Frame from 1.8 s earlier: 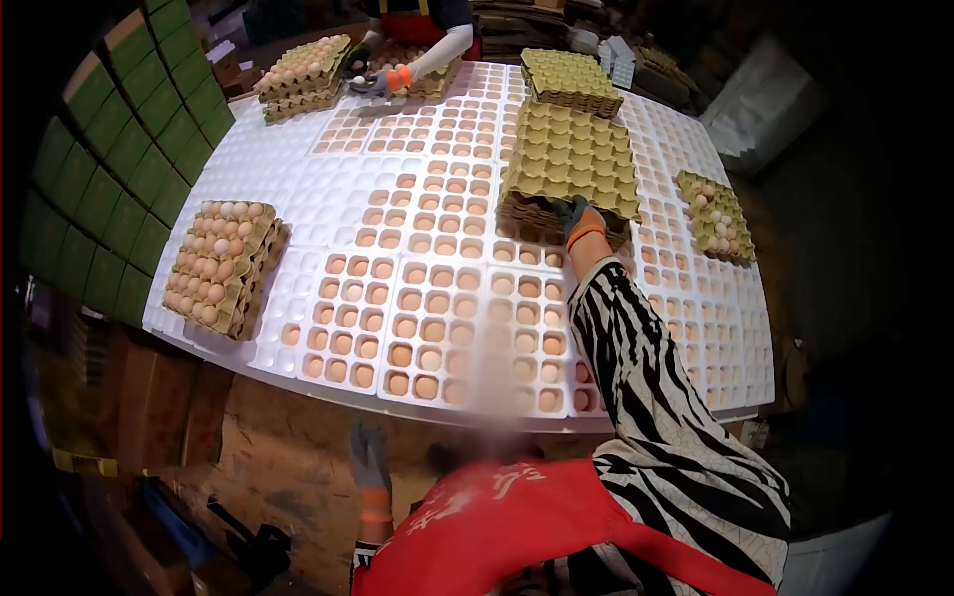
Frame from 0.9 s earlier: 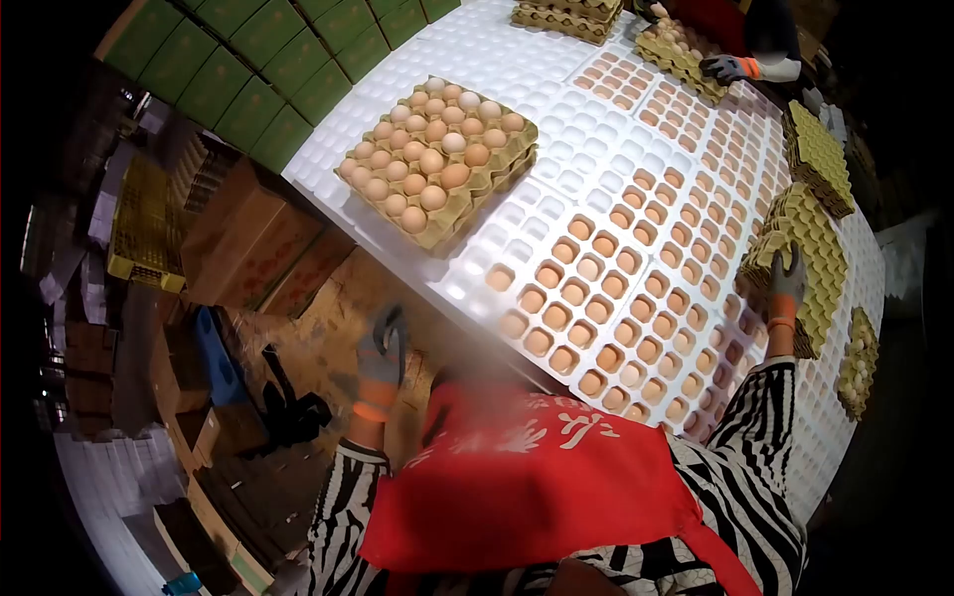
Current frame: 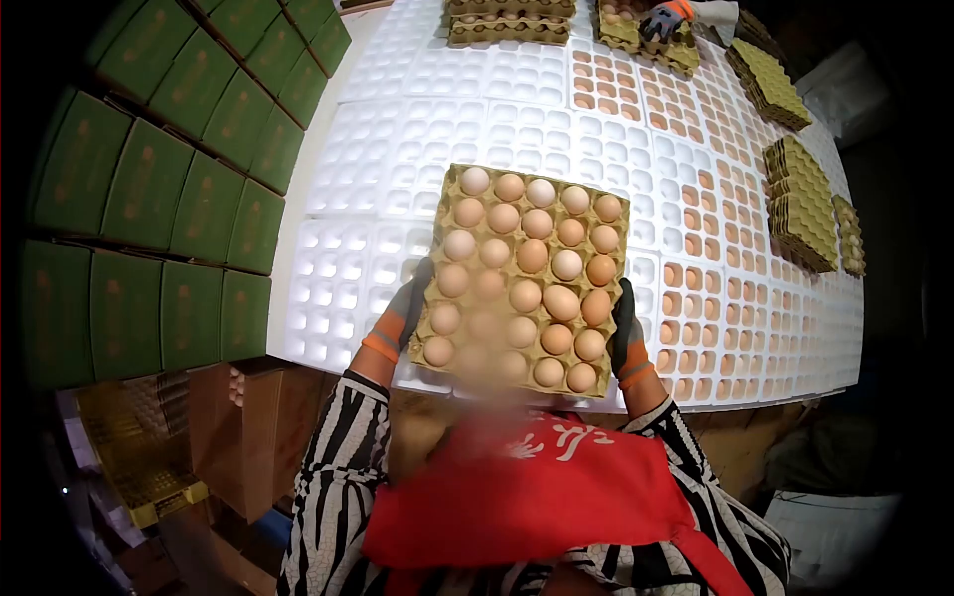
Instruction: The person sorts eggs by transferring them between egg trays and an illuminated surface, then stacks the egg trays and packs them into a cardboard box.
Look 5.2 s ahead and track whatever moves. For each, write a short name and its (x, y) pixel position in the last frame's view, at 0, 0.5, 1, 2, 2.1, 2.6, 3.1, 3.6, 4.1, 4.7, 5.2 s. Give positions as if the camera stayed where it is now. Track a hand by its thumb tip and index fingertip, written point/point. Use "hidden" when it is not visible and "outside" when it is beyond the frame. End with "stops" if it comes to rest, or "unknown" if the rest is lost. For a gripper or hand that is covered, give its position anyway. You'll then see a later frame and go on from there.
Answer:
cardboard egg tray: (522, 280) (518, 276) (334, 257) (348, 255) (346, 251) (458, 288) (576, 296) stops
left hand: (426, 260)/(449, 266) (408, 264)/(438, 262) (253, 272)/(273, 259) (248, 264)/(261, 251) (249, 262)/(266, 250) (347, 307)/(374, 284) (493, 295)/(491, 281) (613, 397)/(632, 372) (611, 381)/(608, 348) (614, 369)/(636, 346) (635, 334)/(640, 314)
right hand: (625, 287)/(599, 278) (628, 296)/(603, 270) (408, 262)/(414, 237) (396, 277)/(402, 248) (398, 258)/(401, 243) (571, 312)/(566, 291) (669, 315)/(663, 300) (647, 397)/(651, 377) (689, 371)/(681, 352) (706, 349)/(694, 321) (656, 340)/(664, 305)

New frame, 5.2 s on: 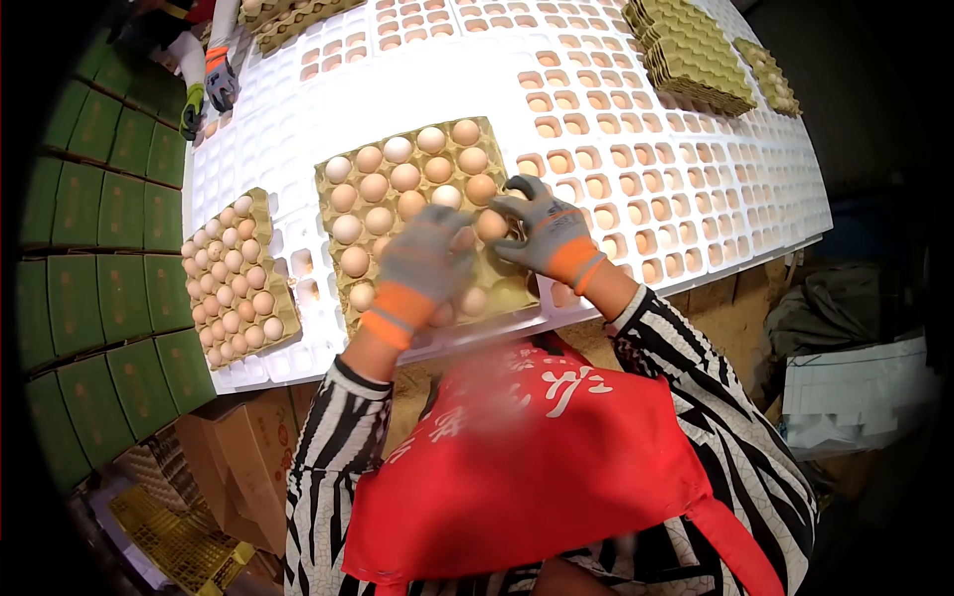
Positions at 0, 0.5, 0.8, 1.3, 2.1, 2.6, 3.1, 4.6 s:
left hand: (458, 246)/(458, 222) (448, 203)/(443, 192) (451, 157)/(434, 134) (454, 48)/(440, 39) (415, 125)/(420, 100) (422, 156)/(411, 133) (397, 122)/(398, 105) (380, 84)/(383, 64)
right hand: (499, 243)/(496, 201) (570, 207)/(552, 203) (567, 133)/(553, 134) (494, 30)/(497, 25) (535, 126)/(524, 109) (520, 167)/(510, 143) (510, 131)/(496, 108) (509, 56)/(499, 42)

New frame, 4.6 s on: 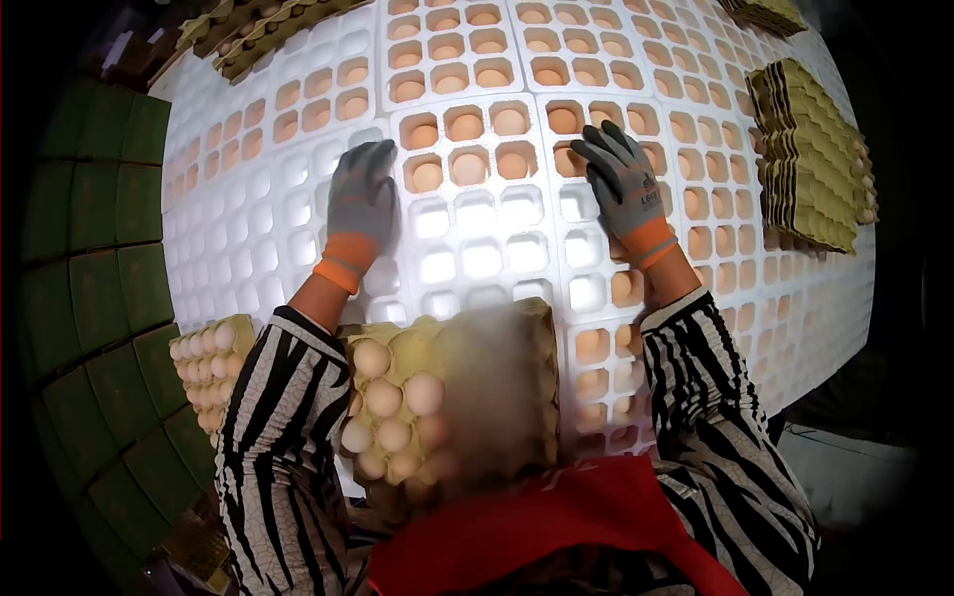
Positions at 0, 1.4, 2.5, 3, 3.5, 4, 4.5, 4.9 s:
left hand: (387, 180)/(391, 143) (421, 525)/(412, 516) (388, 336)/(361, 293) (363, 237)/(364, 201) (310, 201)/(307, 165) (401, 542)/(387, 524) (366, 546)/(353, 529) (359, 529)/(348, 498)
right hand: (603, 163)/(592, 133) (463, 532)/(459, 512) (506, 282)/(519, 232) (569, 191)/(557, 164) (604, 251)/(603, 213) (434, 528)/(412, 517) (408, 501)/(384, 468) (370, 479)/(338, 464)

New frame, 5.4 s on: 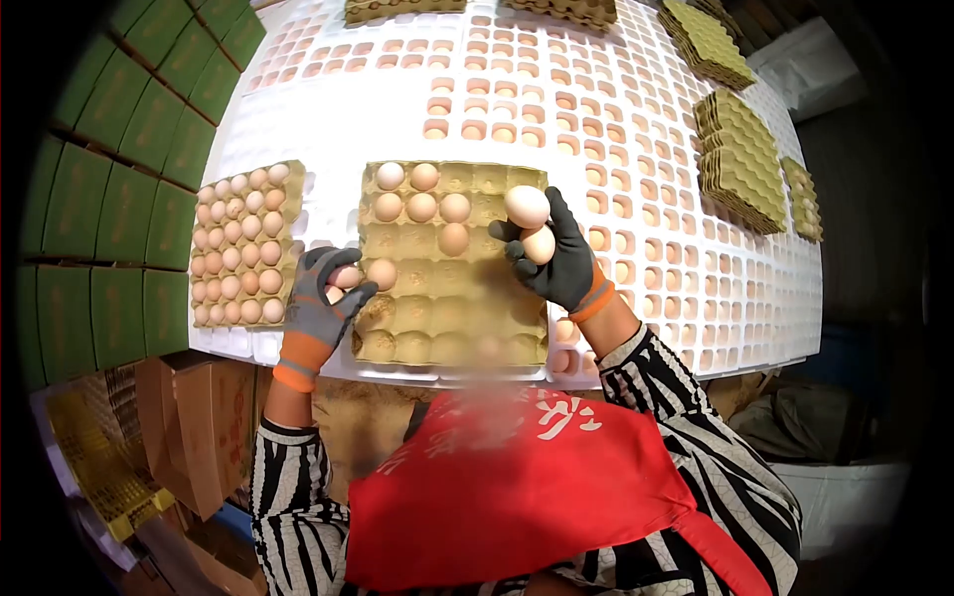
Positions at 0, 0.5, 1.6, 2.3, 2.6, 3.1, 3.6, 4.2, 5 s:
left hand: (366, 288)/(354, 254) (373, 297)/(378, 257) (358, 278)/(346, 255) (499, 155)/(493, 139) (479, 153)/(490, 140) (433, 125)/(436, 114) (420, 221)/(426, 190) (392, 208)/(379, 191) (381, 187)/(392, 154)
right hand: (556, 192)/(507, 203) (534, 269)/(521, 230) (482, 216)/(480, 199) (544, 149)/(546, 140) (570, 155)/(564, 139) (589, 188)/(587, 169) (458, 242)/(462, 217) (465, 193)/(453, 168) (584, 170)/(592, 159)

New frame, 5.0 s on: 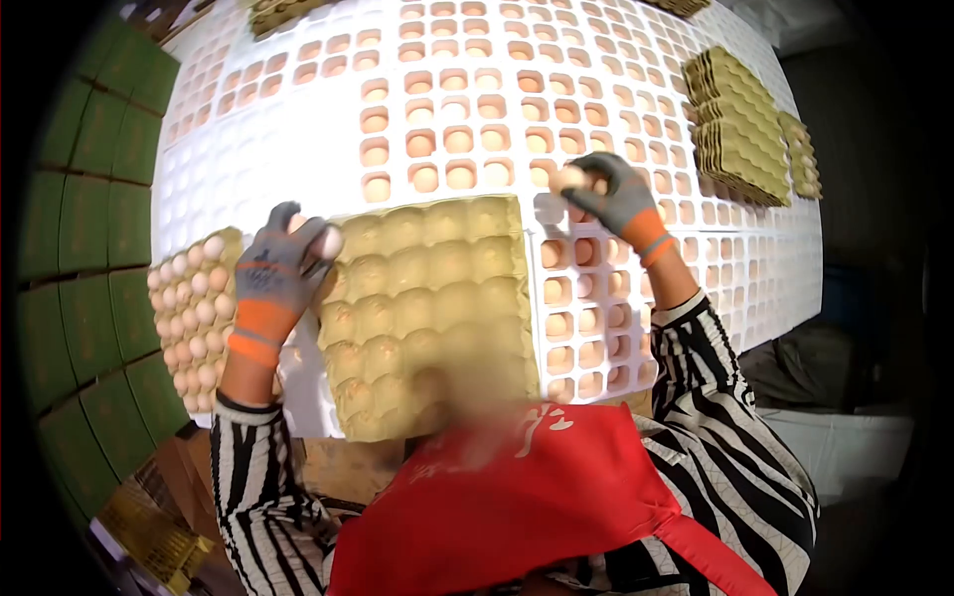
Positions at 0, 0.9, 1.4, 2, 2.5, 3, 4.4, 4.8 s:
cardboard egg tray: (428, 313) (428, 313) (428, 313) (420, 313) (482, 286) (593, 241) (702, 105) (687, 104)
egg: (473, 413) (473, 413) (473, 413) (473, 413) (473, 413) (694, 299) hidden hidden
left hand: (318, 265)/(319, 222) (298, 165)/(291, 147) (308, 132)/(309, 109) (327, 397)/(313, 374) (421, 436)/(417, 409) (568, 374)/(587, 352) (722, 140)/(703, 120) (710, 168)/(707, 136)
right hand: (564, 189)/(572, 167) (323, 150)/(318, 143) (356, 74)/(341, 65) (532, 370)/(544, 325) (617, 351)/(640, 299) (756, 335)/(741, 308) (800, 194)/(792, 179) (822, 170)/(826, 164)

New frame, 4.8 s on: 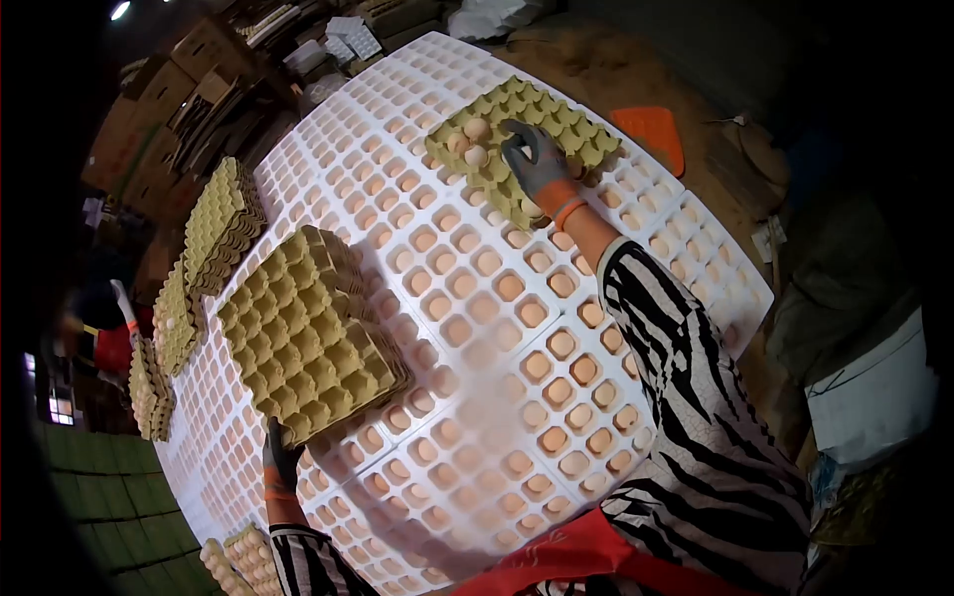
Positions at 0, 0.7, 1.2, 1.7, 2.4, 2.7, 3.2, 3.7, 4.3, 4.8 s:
cardboard egg tray: (303, 335) (298, 337) (298, 337) (298, 337) (298, 337) (298, 337) (298, 337) (298, 337) (288, 352) (255, 574)
stack of empty egg trays: (317, 334) (317, 334) (317, 334) (317, 334) (317, 334) (317, 334) (317, 334) (317, 334) (305, 348) (262, 560)
partly filled egg tray: (522, 149) (520, 151) (528, 156) (530, 156) (261, 350) (200, 431) (233, 427) stops
left hand: (296, 434)/(277, 408) (282, 423)/(249, 414) (483, 253)/(476, 223) (493, 210)/(474, 185) (360, 528)/(356, 508) (348, 584)/(343, 569) (321, 587)/(314, 573) (259, 453)/(257, 434) (291, 414)/(274, 386) outside
right hand: (504, 155)/(504, 130) (568, 151)/(571, 139) (565, 165)/(563, 146) (584, 175)/(571, 162) (313, 392)/(298, 378) (219, 456)/(213, 451) (242, 459)/(240, 449) (340, 338)/(354, 298) (334, 327)/(339, 311) (280, 561)/(262, 529)

